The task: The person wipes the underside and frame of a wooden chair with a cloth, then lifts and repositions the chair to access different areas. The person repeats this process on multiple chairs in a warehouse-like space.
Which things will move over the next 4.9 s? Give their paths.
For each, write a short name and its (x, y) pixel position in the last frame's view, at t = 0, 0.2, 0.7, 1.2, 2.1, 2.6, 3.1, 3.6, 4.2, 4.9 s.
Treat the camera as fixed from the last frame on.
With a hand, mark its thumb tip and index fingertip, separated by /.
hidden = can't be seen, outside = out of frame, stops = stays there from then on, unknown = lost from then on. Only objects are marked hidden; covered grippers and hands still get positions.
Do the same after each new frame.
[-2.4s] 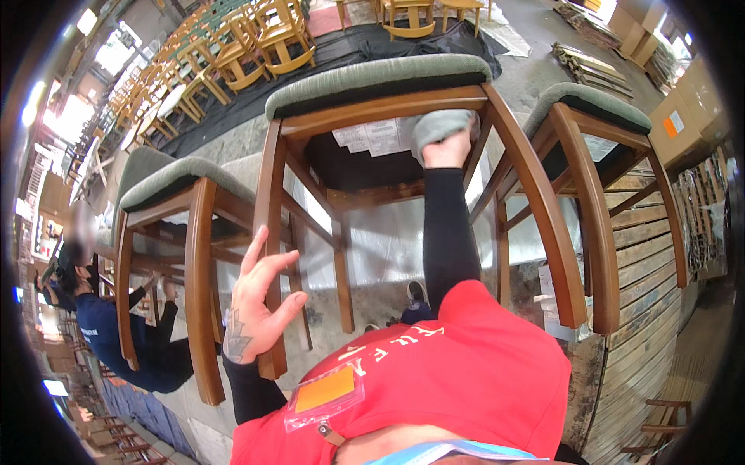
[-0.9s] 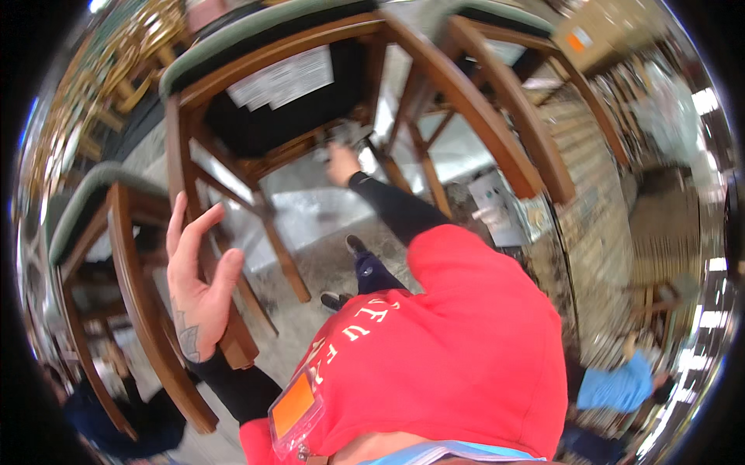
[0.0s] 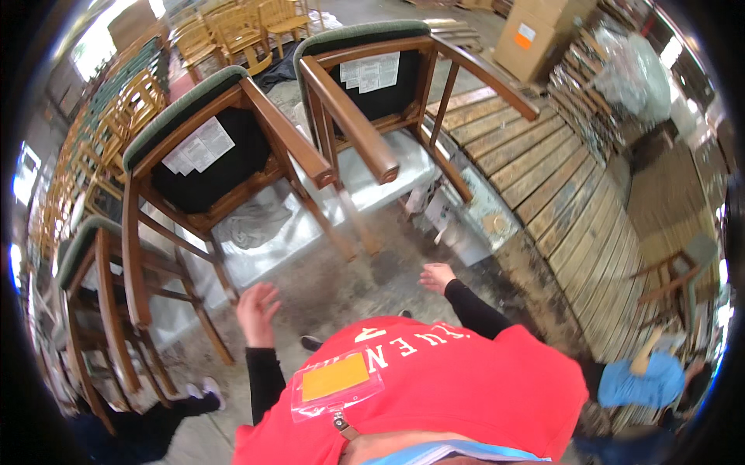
wooden chair with green upholstery: (378, 99) (378, 99) (383, 84) (392, 93) (402, 88) (486, 84) (558, 98) (567, 102) (557, 95) (557, 95)
left hand: (251, 287)/(260, 282) (323, 204)/(349, 197) (403, 138)/(406, 138) (515, 147)/(508, 161) (314, 129)/(321, 134) (368, 76)/(368, 80) (533, 45)/(526, 39) (541, 121)/(536, 119) (311, 290)/(318, 298) (137, 268)/(123, 279)
right hand: (423, 260)/(421, 261) (427, 201)/(421, 204) (413, 48)/(400, 64) (393, 44)/(389, 51) (412, 52)/(420, 57) (548, 53)/(538, 53) (591, 133)/(583, 129) (584, 140)/(576, 139) (455, 196)/(457, 208) (283, 91)/(265, 122)

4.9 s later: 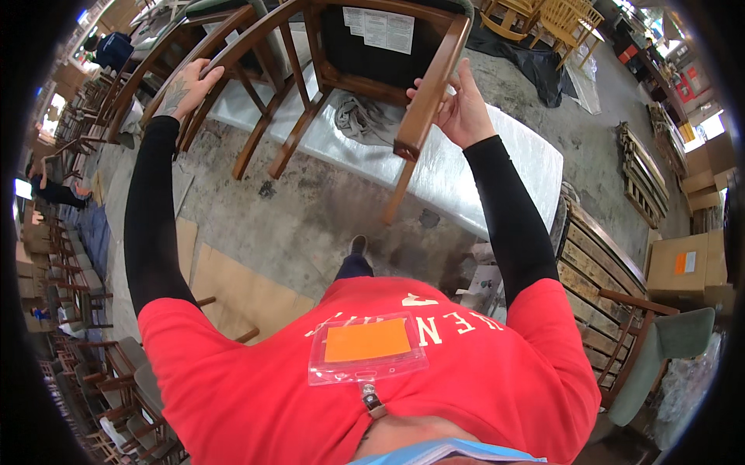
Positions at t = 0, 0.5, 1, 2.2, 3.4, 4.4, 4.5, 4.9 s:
wooden chair with green upholstery: (372, 56) (369, 56) (499, 121) (534, 143) stops
wooden chair with green upholstery: (221, 52) (221, 52) (221, 52) (221, 52) (209, 53) (360, 60) (369, 58) (374, 60)
left hand: (220, 66)/(206, 63) (222, 81)/(228, 71) (384, 157)/(381, 137) (163, 197)/(173, 220) (128, 100)/(130, 97) (199, 86)/(199, 87) (208, 81)/(207, 83) (204, 78)/(214, 75)
right hand: (467, 61)/(431, 69) (449, 60)/(441, 71) (608, 189)/(597, 181) (466, 297)/(474, 300) (172, 75)/(187, 72) (442, 86)/(421, 81) (458, 85)/(434, 81) (464, 182)/(470, 181)

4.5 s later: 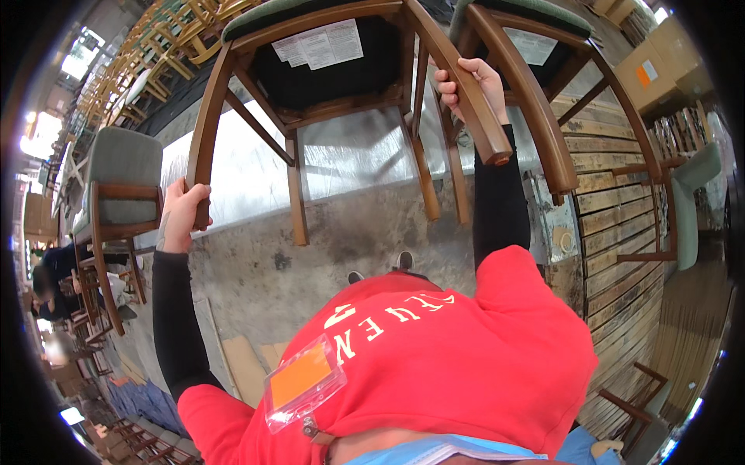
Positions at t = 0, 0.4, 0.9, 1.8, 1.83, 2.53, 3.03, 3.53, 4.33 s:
gray cloth: hidden hidden (464, 138) (503, 114) (488, 106) (397, 25) (483, 175) (397, 38) (432, 199)
left hand: (205, 187)/(203, 190) (199, 187)/(203, 178) (185, 198)/(182, 187) (243, 187)/(250, 159) (243, 185)/(249, 158) (239, 204)/(239, 168) (238, 189)/(238, 161) (233, 191)/(234, 170) (234, 169)/(237, 163)
right hand: (462, 57)/(435, 62) (476, 129)/(474, 125) (463, 138)/(471, 130) (498, 86)/(497, 76) (477, 95)/(493, 86) (397, 17)/outside (476, 163)/(486, 126) (403, 5)/outside (477, 180)/(465, 170)

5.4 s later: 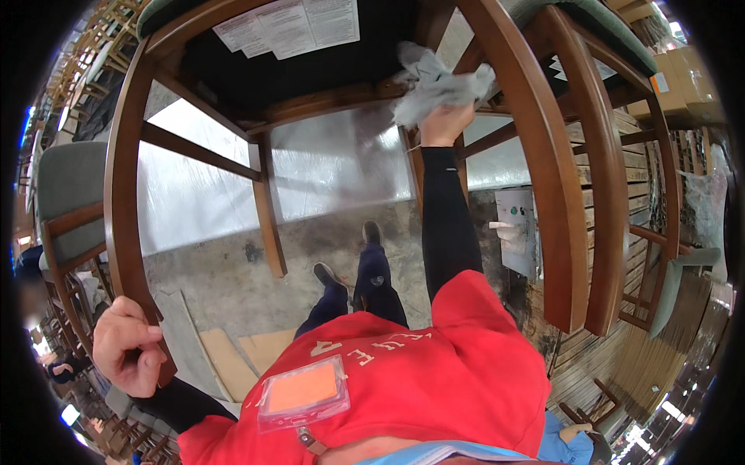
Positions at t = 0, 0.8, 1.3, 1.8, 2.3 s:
gray cloth: (436, 87) (408, 130) (247, 165) (248, 158) (165, 48)
left hand: (157, 355)/(149, 335) (175, 352)/(154, 322) (181, 361)/(121, 294) (177, 354)/(79, 272) (87, 307)/(81, 266)
right hand: (437, 87)/(451, 75) (370, 142)/(394, 127) (230, 173)/(237, 154) (227, 172)/(222, 163) (126, 99)/(139, 67)

